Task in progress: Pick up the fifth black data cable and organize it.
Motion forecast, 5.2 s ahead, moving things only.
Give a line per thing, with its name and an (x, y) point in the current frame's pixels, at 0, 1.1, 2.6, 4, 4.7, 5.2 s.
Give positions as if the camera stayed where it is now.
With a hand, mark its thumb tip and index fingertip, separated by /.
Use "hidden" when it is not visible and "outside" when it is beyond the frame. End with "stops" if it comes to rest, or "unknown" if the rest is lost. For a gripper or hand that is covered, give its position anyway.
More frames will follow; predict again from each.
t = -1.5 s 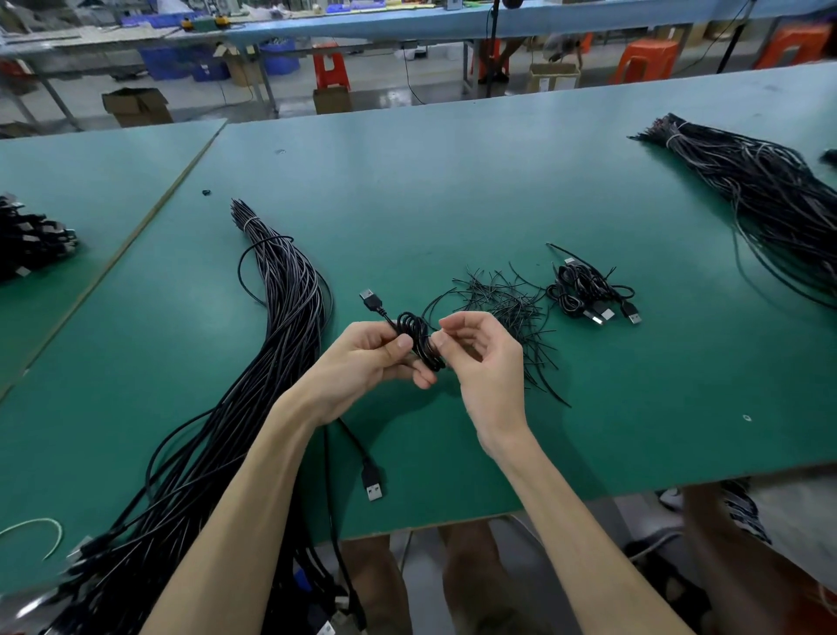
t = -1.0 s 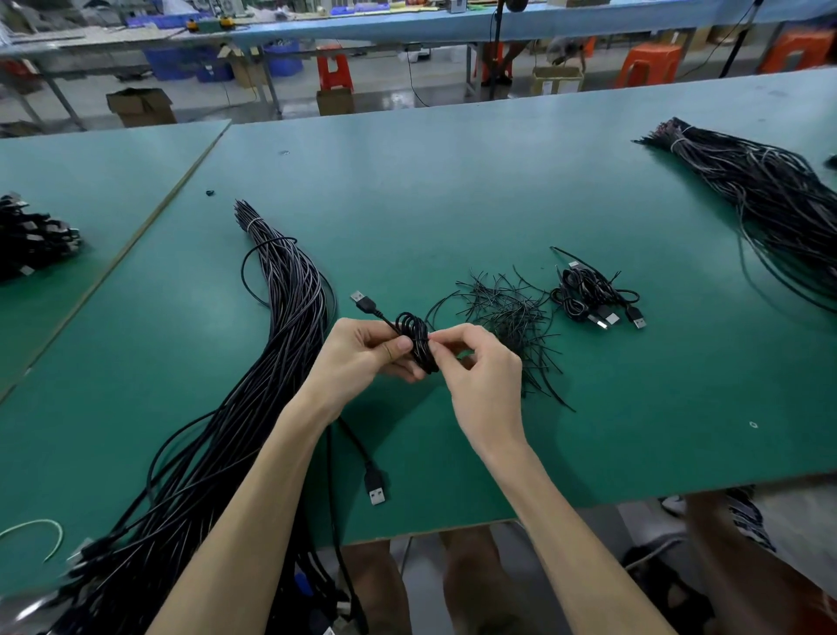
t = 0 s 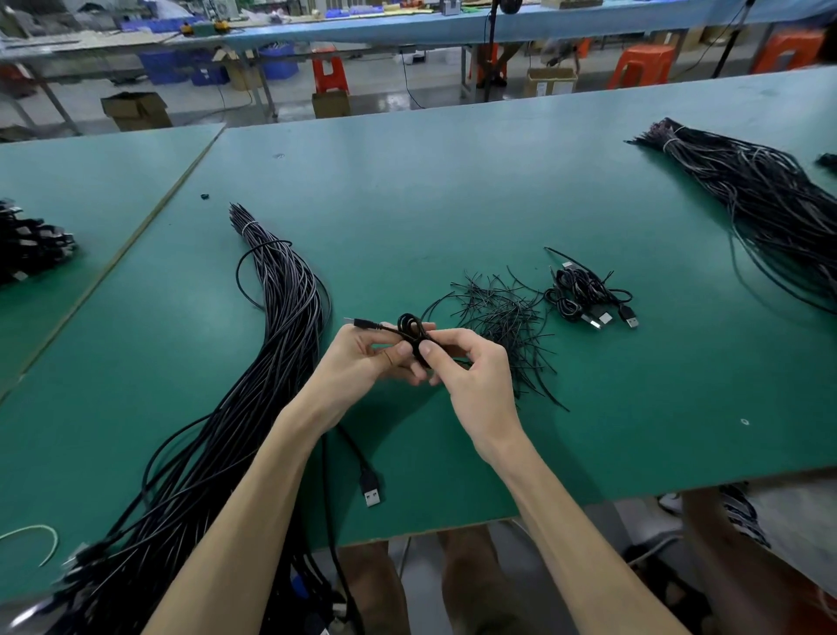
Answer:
black USB data cable: (415, 335) (437, 334) (438, 344) (434, 339) (424, 302) (447, 333)
left hand: (412, 346)/(429, 343) (422, 342)/(431, 347) (428, 338)/(420, 330) (427, 339)/(425, 349) (411, 314)/(413, 329) (425, 334)/(429, 336)
right hand: (426, 344)/(422, 339) (450, 338)/(438, 333) (440, 342)/(430, 326) (444, 342)/(435, 328) (435, 333)/(432, 294) (497, 302)/(433, 318)

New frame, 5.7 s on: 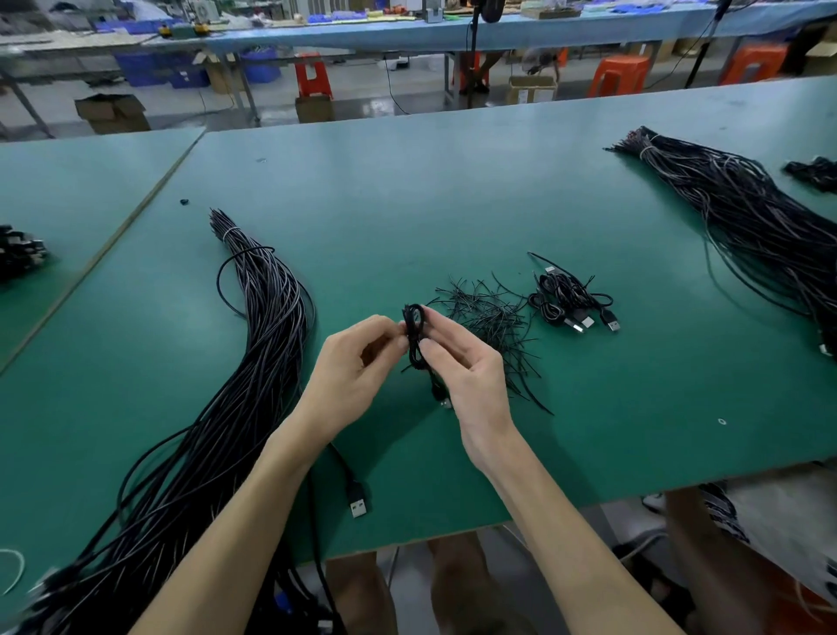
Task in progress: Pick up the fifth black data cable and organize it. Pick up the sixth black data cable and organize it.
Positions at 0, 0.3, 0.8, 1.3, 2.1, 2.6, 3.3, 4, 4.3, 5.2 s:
black USB data cable: (416, 338) (418, 341) (418, 327) (422, 331) (411, 334) (413, 342) (413, 337) (515, 294) (536, 292) (546, 299)
left hand: (402, 338)/(401, 351) (401, 333)/(403, 353) (394, 327)/(397, 333) (413, 335)/(412, 346) (402, 333)/(402, 350) (402, 335)/(397, 358) (400, 328)/(396, 363) (388, 312)/(408, 345) (389, 315)/(409, 346) (291, 338)/(270, 326)
right hand: (421, 344)/(420, 307) (425, 346)/(419, 315) (463, 317)/(423, 331) (428, 337)/(418, 325) (424, 338)/(411, 324) (423, 336)/(408, 359) (423, 338)/(415, 332) (514, 296)/(519, 278) (540, 307)/(543, 292) (431, 368)/(428, 370)

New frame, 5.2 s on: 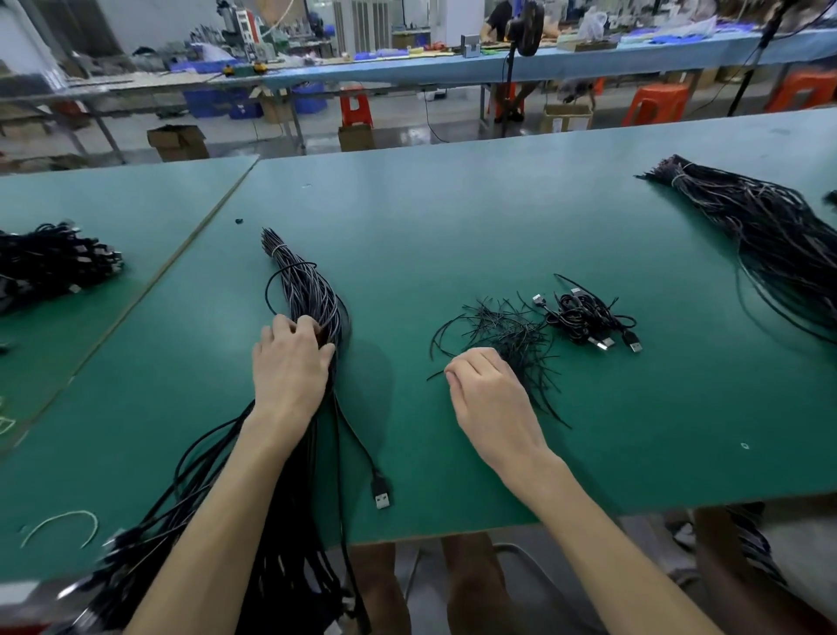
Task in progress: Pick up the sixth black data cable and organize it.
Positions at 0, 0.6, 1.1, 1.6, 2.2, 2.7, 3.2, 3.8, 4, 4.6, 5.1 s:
black USB data cable: hidden (342, 333) (449, 376) (431, 376) (418, 329) (401, 318) (375, 353) (389, 338) (391, 320) (419, 326) (446, 341)
left hand: (329, 343)/(310, 332) (359, 340)/(345, 363) (451, 383)/(439, 385) (399, 378)/(364, 413) (393, 307)/(404, 323) (387, 308)/(413, 307) (317, 317)/(341, 302) (381, 301)/(419, 316) (421, 326)/(438, 320) (443, 344)/(467, 358) (413, 331)/(423, 325)
right hand: (455, 377)/(452, 379) (453, 375)/(453, 378) (475, 355)/(449, 367) (533, 331)/(510, 351) (473, 350)/(464, 363) (468, 355)/(458, 355) (420, 388)/(428, 368) (441, 380)/(451, 387) (450, 372)/(463, 381) (478, 361)/(476, 311) (464, 365)/(466, 357)

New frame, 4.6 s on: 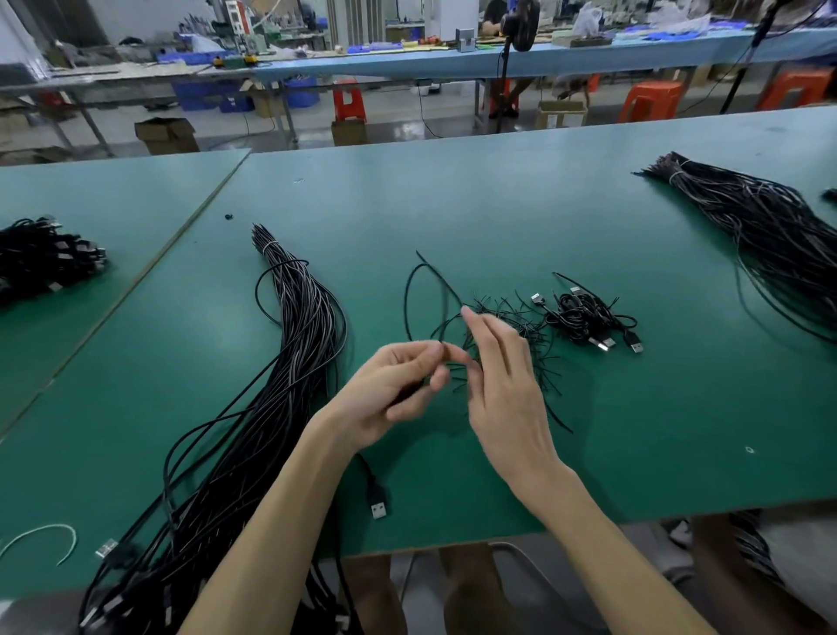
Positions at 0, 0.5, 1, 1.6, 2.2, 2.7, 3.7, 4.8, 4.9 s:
black USB data cable: (416, 327) (444, 343) (429, 373) (411, 384) (417, 374) (421, 380) (455, 352) (436, 371) (452, 364)
left hand: (441, 345)/(465, 360) (410, 332)/(420, 325) (403, 315)/(415, 334) (368, 310)/(369, 337) (370, 304)/(373, 332) (385, 308)/(368, 354) (448, 350)/(466, 369) (429, 345)/(423, 376) (447, 371)/(435, 399)
right hand: (477, 363)/(475, 312) (462, 367)/(465, 358) (433, 383)/(442, 383) (427, 384)/(449, 412) (433, 380)/(457, 407) (442, 373)/(457, 391) (472, 360)/(462, 350) (448, 385)/(453, 390) (470, 403)/(460, 395)

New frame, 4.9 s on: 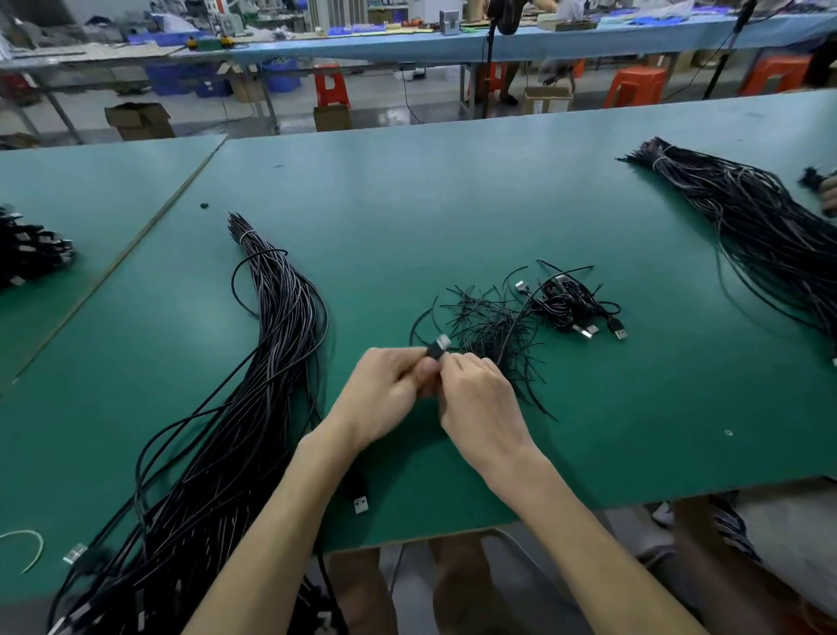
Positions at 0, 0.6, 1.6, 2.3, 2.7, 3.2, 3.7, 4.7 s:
black USB data cable: (435, 355) (426, 343) (396, 348) (430, 348) (428, 339) (405, 347) (400, 349) (417, 349)
left hand: (431, 362)/(418, 391) (415, 346)/(410, 359) (366, 304)/(394, 314) (424, 343)/(405, 383) (421, 340)/(426, 355) (396, 318)/(421, 324) (373, 313)/(384, 340) (416, 326)/(436, 333)
right hand: (455, 394)/(444, 386) (444, 351)/(443, 349) (414, 370)/(434, 376) (431, 368)/(450, 384) (448, 351)/(444, 355) (423, 366)/(427, 369) (424, 367)/(448, 383) (429, 359)/(426, 374)

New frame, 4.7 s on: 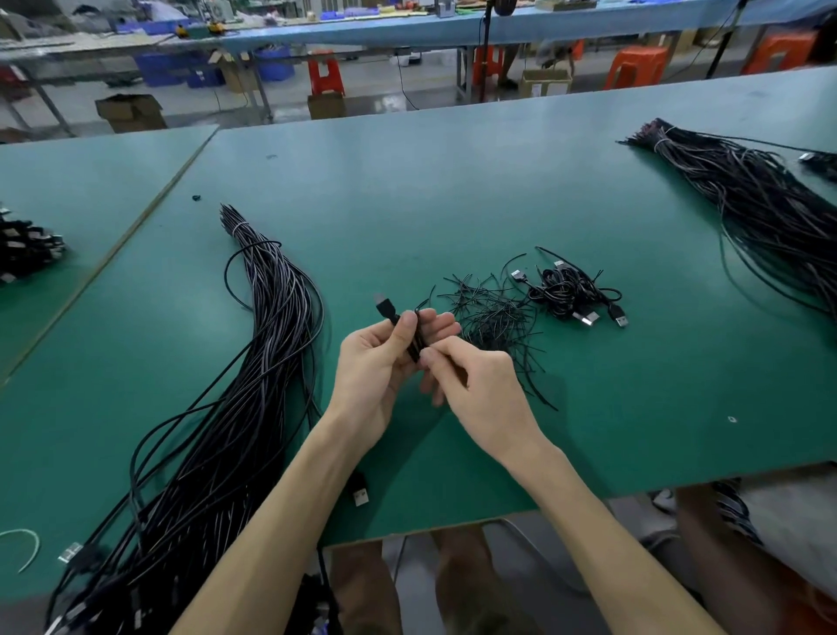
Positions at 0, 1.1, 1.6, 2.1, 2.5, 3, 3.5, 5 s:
black USB data cable: (413, 340) (428, 345) (433, 342) (430, 340) (426, 341) (424, 341) (415, 338) (415, 340)
left hand: (412, 317)/(433, 323) (419, 324)/(437, 336) (428, 328)/(444, 341) (422, 320)/(441, 338) (414, 322)/(430, 341) (412, 324)/(428, 337) (403, 323)/(429, 323) (399, 320)/(428, 331)
right hand: (426, 350)/(424, 365) (449, 348)/(433, 334) (456, 349)/(443, 332) (456, 342)/(442, 332) (450, 339)/(440, 338) (446, 341)/(435, 330) (426, 355)/(429, 314) (423, 374)/(417, 346)

